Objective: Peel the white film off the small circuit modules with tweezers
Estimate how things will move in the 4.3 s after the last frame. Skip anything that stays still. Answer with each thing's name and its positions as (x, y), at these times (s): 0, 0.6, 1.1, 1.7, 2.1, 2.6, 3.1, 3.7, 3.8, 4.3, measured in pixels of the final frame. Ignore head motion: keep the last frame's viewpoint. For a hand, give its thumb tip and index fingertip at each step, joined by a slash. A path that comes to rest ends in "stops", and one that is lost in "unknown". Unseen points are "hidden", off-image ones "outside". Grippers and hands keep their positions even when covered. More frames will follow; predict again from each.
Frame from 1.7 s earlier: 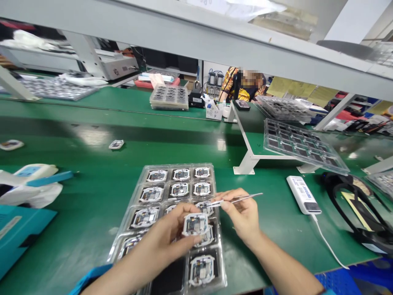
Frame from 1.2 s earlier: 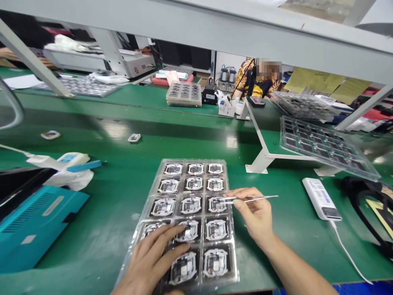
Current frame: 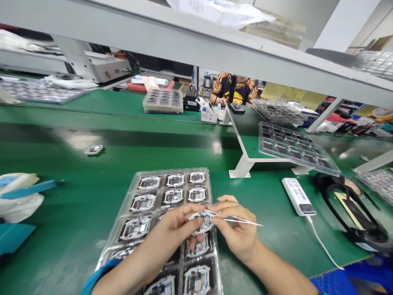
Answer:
metal tweezers: (236, 220) (231, 206) (232, 225) (230, 212) (228, 212) (228, 215) (229, 217) (230, 206) stops
white-framed circuit module: (201, 221) (201, 221) (195, 224) (196, 225) (195, 222) (196, 221) (195, 222) (184, 234) (170, 246) (168, 253)
left hand: (212, 218)/(210, 214) (205, 208)/(209, 212) (205, 209)/(203, 216) (203, 211)/(206, 219) (204, 209)/(204, 216) (204, 214)/(205, 214) (204, 213)/(204, 215) (189, 242)/(190, 226) (173, 250)/(178, 231) (165, 224)/(167, 219)
right hand: (212, 219)/(215, 219) (212, 208)/(216, 208) (208, 225)/(210, 227) (210, 216)/(214, 215) (209, 216)/(212, 214) (208, 216)/(209, 217) (207, 219)/(208, 220) (213, 210)/(219, 208) stops

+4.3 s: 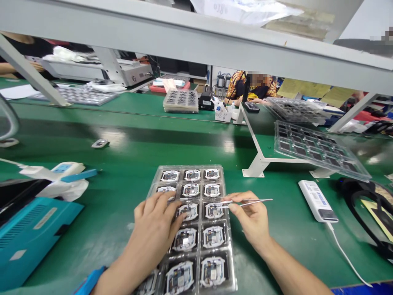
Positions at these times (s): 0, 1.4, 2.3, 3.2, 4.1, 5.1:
metal tweezers: (245, 202) (245, 208) (246, 215) (242, 203) (246, 211) (246, 201)
white-framed circuit module: (188, 211) (215, 214) (213, 216) (213, 214) (213, 213) (189, 211)
left hand: (184, 213)/(185, 210) (222, 201)/(226, 203) (221, 206)/(224, 209) (222, 204)/(222, 208) (219, 208)/(222, 206) (189, 217)/(193, 202)
right hand: (230, 204)/(233, 203) (226, 211)/(229, 212) (225, 215)/(227, 217) (224, 209)/(229, 206) (224, 209)/(226, 211) (231, 204)/(234, 202)

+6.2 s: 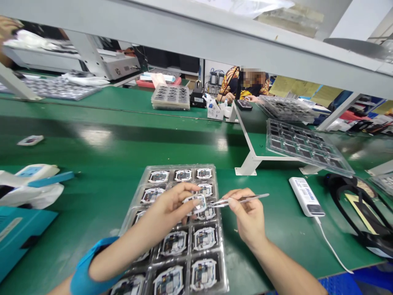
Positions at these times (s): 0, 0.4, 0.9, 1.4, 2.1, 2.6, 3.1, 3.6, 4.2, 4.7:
metal tweezers: (241, 200) (236, 201) (234, 204) (238, 222) (235, 211) (235, 205) (237, 203) (237, 210) (237, 207) (244, 199)
white-framed circuit module: (195, 204) (209, 213) (207, 215) (203, 217) (204, 216) (205, 216) (206, 214) (205, 215) (207, 212) (183, 190)
left hand: (201, 200)/(199, 195) (213, 210)/(218, 202) (213, 201)/(219, 202) (212, 204)/(214, 207) (213, 206)/(217, 206) (212, 207)/(216, 207) (212, 210)/(217, 205) (212, 206)/(216, 204) (213, 221)/(211, 204) (187, 197)/(187, 187)
right hand: (228, 201)/(232, 200) (222, 201)/(226, 202) (219, 206)/(222, 207) (217, 221)/(216, 224) (216, 211)/(219, 211) (217, 208)/(220, 208) (219, 206)/(222, 206) (216, 210)/(218, 211) (218, 208)/(221, 208) (229, 200)/(232, 198)

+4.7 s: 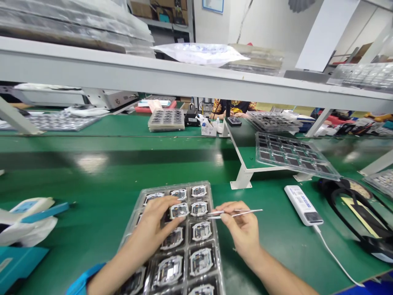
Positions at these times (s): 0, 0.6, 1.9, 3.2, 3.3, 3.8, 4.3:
metal tweezers: (236, 213) (232, 214) (228, 221) stops
white-framed circuit module: (178, 194) (178, 194) (202, 232) (200, 235) stops
left hand: (183, 217)/(183, 207) (175, 193)/(174, 193) (206, 218)/(211, 221) (208, 223)/(212, 228) stops
right hand: (222, 216)/(225, 214) (218, 216)/(221, 214) (211, 226)/(216, 227) (209, 229)/(211, 228) (211, 227)/(213, 225) stops

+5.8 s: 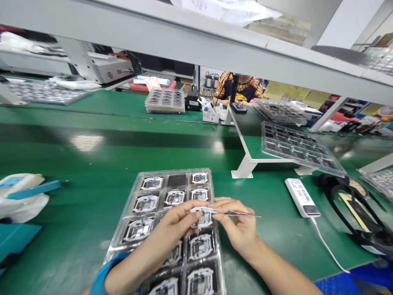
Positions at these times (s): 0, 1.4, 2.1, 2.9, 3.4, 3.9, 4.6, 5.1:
metal tweezers: (235, 214) (237, 206) (235, 205) (235, 213) (239, 209) (236, 228) (233, 209) (232, 207)
white-framed circuit module: (201, 217) (175, 180) stops
white-framed circuit module: (152, 183) (150, 184) (205, 214) (200, 217) stops
left hand: (208, 214)/(211, 208) (151, 180)/(149, 183) (213, 214)/(217, 202) (209, 204)/(213, 206) (210, 203)/(214, 207) (211, 208)/(214, 212) (211, 208)/(211, 216) (212, 207)/(211, 214)
right hand: (214, 214)/(216, 213) (223, 208)/(224, 205) (220, 206)/(224, 205) (218, 213)/(220, 212) (221, 209)/(223, 210) (213, 227)/(208, 230) (215, 213)/(217, 212) (216, 211)/(219, 210)

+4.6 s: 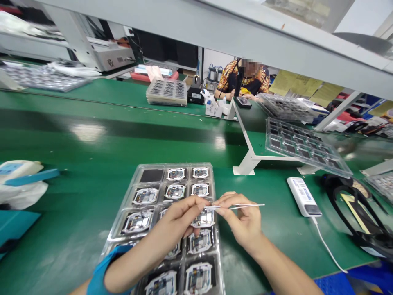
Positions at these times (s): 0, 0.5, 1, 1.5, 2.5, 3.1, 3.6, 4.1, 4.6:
metal tweezers: (235, 206) (235, 204) (236, 206) (237, 205) (240, 203) (240, 205) (240, 204) (239, 200) (238, 214)
white-framed circuit module: (203, 217) (202, 215) (202, 214) (204, 213) (177, 191) (151, 175) stops
white-framed circuit module: (145, 196) (145, 196) (145, 196) (145, 196) (145, 196) (146, 196) (173, 202) (209, 211) (202, 216)
left hand: (213, 204)/(212, 212) (214, 203)/(212, 210) (214, 203)/(210, 211) (212, 208)/(211, 206) (183, 195)/(183, 185) (142, 185)/(144, 186) (180, 197)/(179, 193) (213, 207)/(218, 200) (211, 203)/(214, 206)
right hand: (216, 209)/(219, 209) (218, 207)/(221, 206) (216, 209)/(220, 208) (218, 207)/(221, 205) (225, 204)/(228, 203) (225, 206)/(227, 204) (225, 208)/(232, 202) (220, 202)/(225, 200) (215, 216)/(221, 216)

